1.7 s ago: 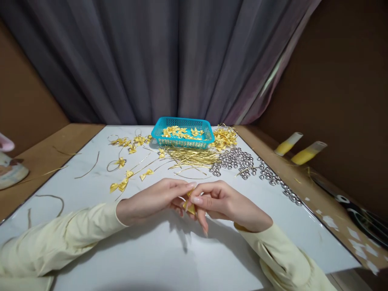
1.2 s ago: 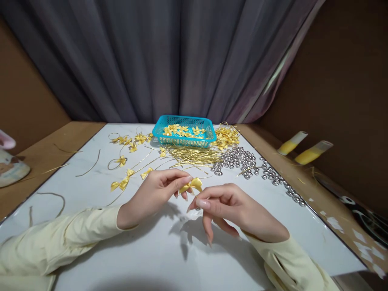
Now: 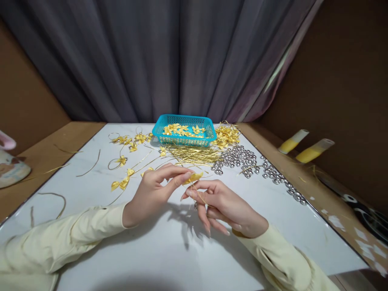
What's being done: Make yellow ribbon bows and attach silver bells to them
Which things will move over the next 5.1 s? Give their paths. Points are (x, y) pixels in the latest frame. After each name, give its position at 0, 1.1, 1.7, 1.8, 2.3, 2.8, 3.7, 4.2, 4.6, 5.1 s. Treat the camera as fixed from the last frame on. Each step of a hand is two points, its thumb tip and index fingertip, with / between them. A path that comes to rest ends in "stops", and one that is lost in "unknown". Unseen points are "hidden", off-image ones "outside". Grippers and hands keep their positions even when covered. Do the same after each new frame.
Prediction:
yellow ribbon bow: (193, 178) (192, 183) (193, 187) (192, 188) (191, 186) (178, 184) (168, 210) (168, 213) (169, 216) (169, 219)
small silver bell: (196, 205) (201, 203) (201, 200) (202, 210) (197, 207) (199, 190) (176, 202) stops
black thread snips: hidden hidden hidden hidden hidden (233, 211) (233, 211) (226, 202) (200, 230) (184, 230)
thin gold string: (199, 196) hidden (200, 194) (201, 201) (197, 199) (193, 186) (181, 192) (180, 196) stops
left hand: (187, 175)/(192, 175) (191, 179)/(194, 189) (189, 182)/(194, 189) (188, 185)/(194, 191) (198, 181)/(204, 180) (183, 186)/(189, 182) (177, 206)/(174, 211) (171, 219)/(177, 216) (173, 224)/(177, 219) (171, 226)/(176, 222)
right hand: (189, 190)/(182, 199) (198, 183)/(194, 196) (205, 187)/(202, 201) (204, 191)/(200, 204) (201, 174)/(200, 182) (204, 173)/(200, 162) (203, 181)/(203, 179) (235, 209)/(234, 212) (193, 229)/(195, 232) (177, 230)/(178, 243)

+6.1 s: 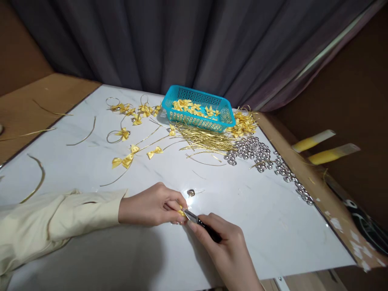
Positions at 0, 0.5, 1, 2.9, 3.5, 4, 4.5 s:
yellow ribbon bow: (181, 212) (182, 215) (181, 216) (128, 146) (150, 170) (153, 176) (156, 183)
thin gold string: (199, 192) (199, 195) (198, 198) (130, 188) (167, 145) (176, 147) (187, 148)
left hand: (183, 221)/(185, 217) (184, 224)/(184, 217) (183, 225)/(184, 220) (126, 157)/(140, 147) (146, 180)/(154, 165) (145, 183)/(159, 174) (155, 196)/(153, 183)
right hand: (193, 222)/(190, 231) (191, 222)/(190, 232) (190, 223)/(188, 229) (192, 188)/(192, 184) (170, 152)/(170, 166) (162, 159)/(156, 175) (192, 137)/(192, 145)

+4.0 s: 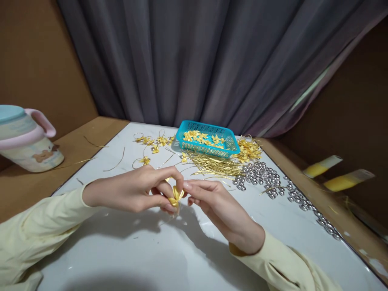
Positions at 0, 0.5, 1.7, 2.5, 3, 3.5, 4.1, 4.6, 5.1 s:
yellow ribbon bow: (176, 196) (177, 202) hidden (108, 159) stops
thin gold string: (193, 175) (201, 176) hidden (241, 168) (254, 222) (171, 233) hidden hidden hidden
left hand: (171, 201)/(181, 194) (178, 212)/(177, 201) unknown
right hand: (184, 183)/(179, 195) (204, 168)/(203, 173) (276, 133)/(270, 140) (267, 165)/(230, 174) (246, 199)/(244, 217) (211, 227)/(205, 233) (236, 232)/(233, 244) (235, 212)/(223, 201) (212, 219)/(205, 207)

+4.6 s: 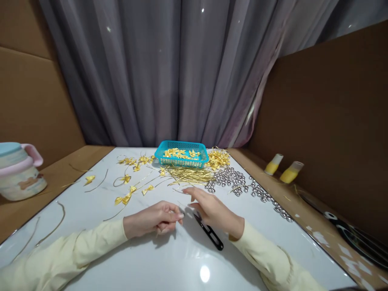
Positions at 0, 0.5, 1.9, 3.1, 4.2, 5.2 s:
left hand: (184, 217)/(179, 223) (177, 224)/(177, 228) (180, 201)/(177, 212) (180, 217)/(179, 224) (178, 209)/(178, 216) (180, 207)/(181, 214)
right hand: (192, 203)/(182, 195) (177, 214)/(172, 205) (180, 213)/(180, 219) (181, 211)/(185, 216) (184, 211)/(184, 219) (186, 213)/(183, 218)

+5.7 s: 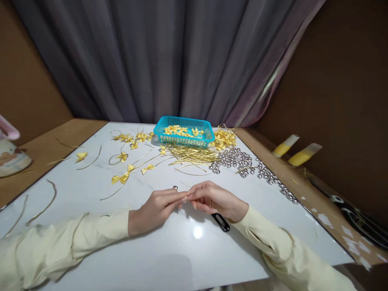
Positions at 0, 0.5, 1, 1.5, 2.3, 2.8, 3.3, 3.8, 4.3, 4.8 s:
small silver bell: (175, 188) (175, 189) hidden hidden (201, 196) hidden hidden hidden (169, 197) (172, 194)
left hand: (181, 199)/(192, 197) (180, 205)/(192, 200) (187, 195)/(187, 203) (187, 194)/(186, 203) (182, 191)/(183, 197) (182, 188)/(182, 195) (182, 190)/(181, 198) (183, 190)/(182, 198) (184, 194)/(183, 190) (182, 200)/(185, 193)
right hand: (190, 198)/(188, 201) (192, 199)/(190, 201) (191, 199)/(184, 191) (189, 197)/(188, 206) (189, 194)/(184, 201) (188, 193)/(185, 195) (192, 193)/(188, 200) (191, 195)/(184, 199) (193, 193)/(187, 199) (192, 196)/(187, 203)

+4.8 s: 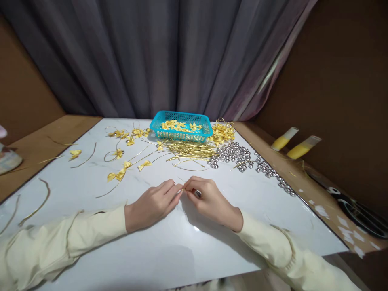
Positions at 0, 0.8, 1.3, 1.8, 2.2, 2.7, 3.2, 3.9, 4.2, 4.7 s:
left hand: (179, 195)/(183, 189) (173, 198)/(185, 190) (181, 196)/(182, 201) (184, 189)/(183, 193) (185, 187)/(183, 193) (184, 190)/(183, 194) (183, 190)/(181, 193) (182, 187)/(180, 191) stops
right hand: (190, 192)/(184, 199) (189, 191)/(184, 198) (189, 189)/(184, 194) (185, 193)/(186, 197) (188, 188)/(183, 193) (188, 189)/(183, 192) (187, 190)/(182, 194) (186, 188)/(182, 191) (187, 187)/(183, 190) (191, 188)/(189, 191)

